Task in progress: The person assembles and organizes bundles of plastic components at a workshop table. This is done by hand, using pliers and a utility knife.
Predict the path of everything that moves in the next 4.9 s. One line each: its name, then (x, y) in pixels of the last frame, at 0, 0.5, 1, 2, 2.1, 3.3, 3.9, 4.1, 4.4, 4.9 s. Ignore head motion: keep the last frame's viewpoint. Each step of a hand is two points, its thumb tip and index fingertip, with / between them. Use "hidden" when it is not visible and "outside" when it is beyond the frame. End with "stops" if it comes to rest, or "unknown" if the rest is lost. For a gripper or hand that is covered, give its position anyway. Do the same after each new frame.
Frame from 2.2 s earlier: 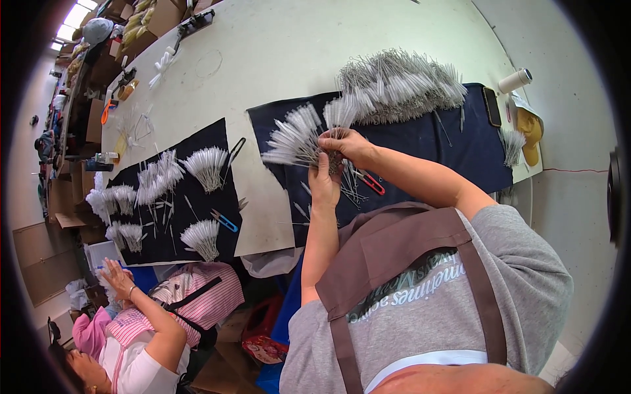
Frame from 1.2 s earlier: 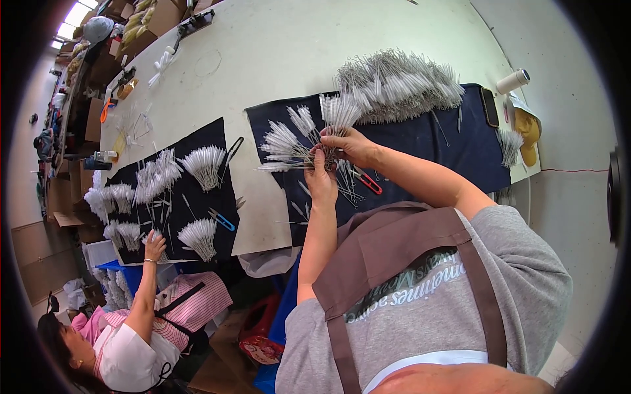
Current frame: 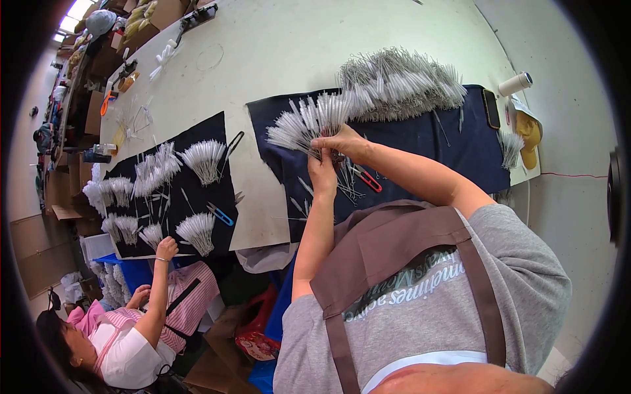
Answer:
bundle of white wire brushes: (314, 128) (314, 128) (314, 126) (313, 130) (314, 129) (344, 170) (416, 182) (454, 156) (495, 149) (508, 143)
left hand: (326, 143)/(328, 141) (316, 147)/(321, 139) (316, 147)/(322, 141) (321, 154)/(322, 145) (325, 156)/(323, 145) (358, 191)/(357, 184) (410, 218)/(404, 211) (439, 186)/(433, 181) (477, 180)/(476, 171) (458, 161)/(451, 157)
right hand: (314, 142)/(315, 138) (320, 137)/(317, 132) (317, 137)/(316, 133) (313, 147)/(312, 144) (313, 148)/(312, 145) (367, 116)/(347, 107) (426, 160)/(406, 148) (456, 147)/(443, 139) (479, 158)/(481, 150) (493, 151)/(506, 148)

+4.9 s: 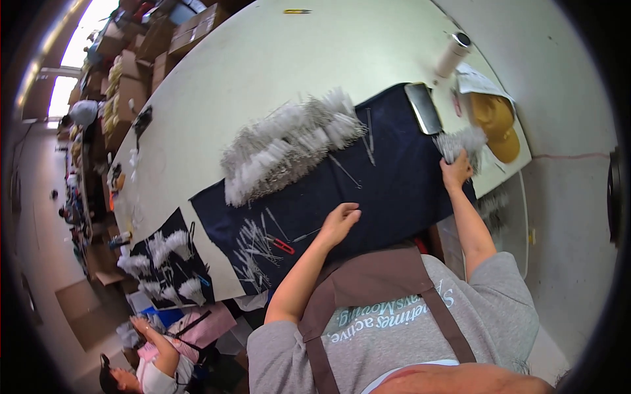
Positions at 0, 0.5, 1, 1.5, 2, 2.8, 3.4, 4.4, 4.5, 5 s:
bundle of white wire brushes: (459, 145) (437, 158) hidden hidden hidden hidden hidden hidden hidden hidden
left hand: (359, 212)/(358, 205) (241, 171)/(232, 165) (267, 153)/(249, 150) (264, 142)/(248, 136) (236, 206)/(222, 199) (254, 170)/(249, 157) (280, 165)/(270, 140) (283, 172)/(282, 148) stops
right hand: (445, 158)/(463, 148) (330, 139)/(336, 122) (274, 145)/(293, 129) (291, 115)/(301, 101) (307, 95)/(312, 86) (284, 121)/(291, 111) (296, 123)/(302, 105) (297, 136)/(310, 116) (295, 138)/(308, 118) (309, 126)/(321, 106)

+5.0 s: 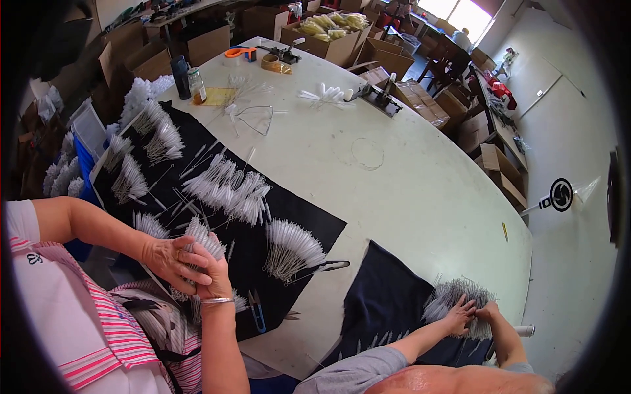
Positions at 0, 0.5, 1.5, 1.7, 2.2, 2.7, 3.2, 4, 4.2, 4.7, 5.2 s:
bundle of white wire brushes: hidden hidden hidden hidden (502, 289) (451, 367) (422, 381) outside outside outside outside
left hand: (469, 332)/(475, 317) (468, 330)/(475, 316) (464, 324)/(477, 307) (467, 323)/(476, 306) (470, 319)/(471, 307) (460, 354)/(465, 346) (440, 370)/(437, 361) (440, 393)/(441, 377) (442, 393)/(443, 375) (443, 393)/(448, 372) (419, 375)/(428, 378)
right hand: (476, 313)/(487, 310) (477, 316)/(484, 312) (479, 303)/(483, 297) (477, 301)/(481, 295) (498, 295)/(502, 290) (455, 361)/(446, 360) (424, 388)/(411, 379) (452, 378)/(421, 374) (457, 375)/(449, 362) (450, 376)/(449, 370) (436, 390)/(433, 387)

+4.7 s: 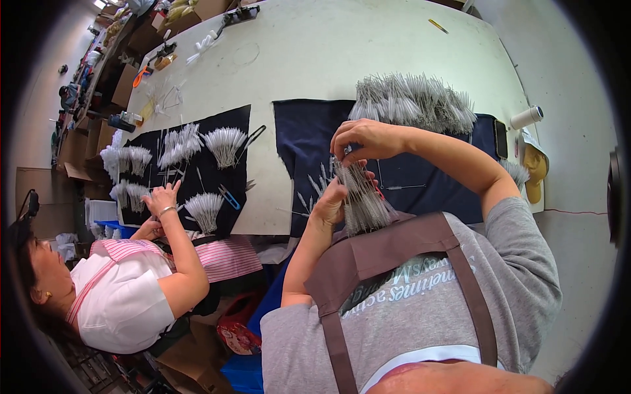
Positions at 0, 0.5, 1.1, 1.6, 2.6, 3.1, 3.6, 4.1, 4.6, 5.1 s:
bundle of white wire brushes: (361, 195) (352, 209) (328, 206) (329, 195) (328, 194) (265, 178) (298, 176) (324, 201) (332, 206) (332, 202)
left hand: (341, 184)/(363, 165) (343, 182)/(364, 183) (324, 181)/(337, 179) (332, 172)/(340, 173) (314, 171)/(320, 173) (242, 165)/(249, 166) (287, 159)/(284, 156) (329, 179)/(326, 172) (340, 186)/(338, 178) (342, 188)/(339, 178)
right hand: (348, 165)/(344, 159) (346, 186)/(339, 184) (328, 192)/(313, 188) (326, 184)/(303, 177) (359, 150)/(357, 145) (349, 137)/(352, 134) (326, 167)/(332, 177) (308, 172)/(307, 167) (322, 174)/(320, 169) (320, 170)/(316, 167)

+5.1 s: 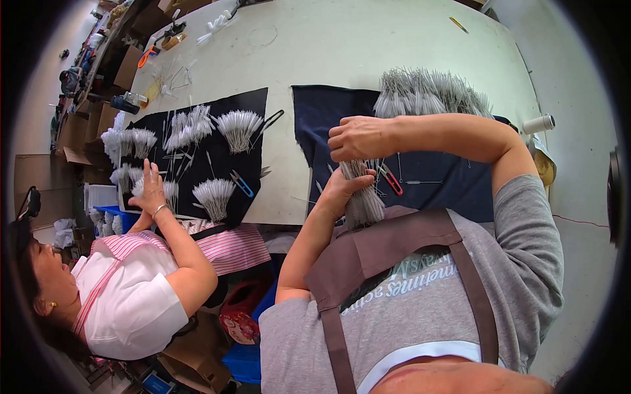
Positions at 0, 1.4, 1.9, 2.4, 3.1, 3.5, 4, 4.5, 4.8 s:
bundle of white wire brushes: (361, 193) (362, 197) (364, 194) (357, 186) (361, 176) (352, 165) (331, 162) (356, 190) (358, 188)
left hand: (373, 179)/(368, 168) (372, 179)/(373, 163) (375, 180)/(377, 166) (326, 161)/(369, 157) (353, 143)/(381, 155) (351, 145)/(355, 145) (332, 147)/(333, 139) (365, 169)/(369, 168) (363, 163)/(368, 164)
right hand: (352, 159)/(347, 155) (359, 171)/(360, 167) (362, 168)/(361, 165) (351, 168)/(351, 163) (364, 158)/(363, 154) (366, 134)/(361, 131) (348, 161)/(359, 166) (329, 163)/(337, 166) (342, 144)/(333, 154)

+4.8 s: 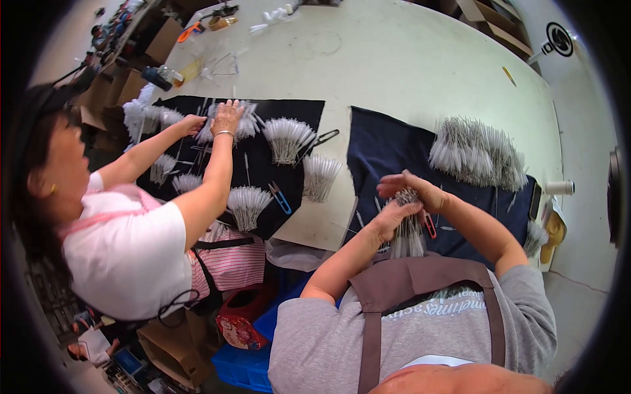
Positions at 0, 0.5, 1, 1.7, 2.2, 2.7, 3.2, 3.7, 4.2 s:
bundle of white wire brushes: (408, 225) (410, 195) (413, 206) (385, 172) (390, 174) (389, 166) stops
left hand: (419, 202)/(421, 204) (426, 197)/(425, 190) (423, 217)/(423, 207) (406, 204)/(409, 200) (403, 197)/(404, 193) (400, 189)/(399, 183) (401, 184)/(399, 177) (395, 178)/(397, 170) (399, 177)/(398, 167)
right hand: (405, 181)/(388, 187) (401, 229)/(393, 205) (398, 228)/(397, 213) (415, 168)/(409, 141) (402, 184)/(401, 181) (403, 174)/(400, 173) (399, 174)/(396, 168) stops

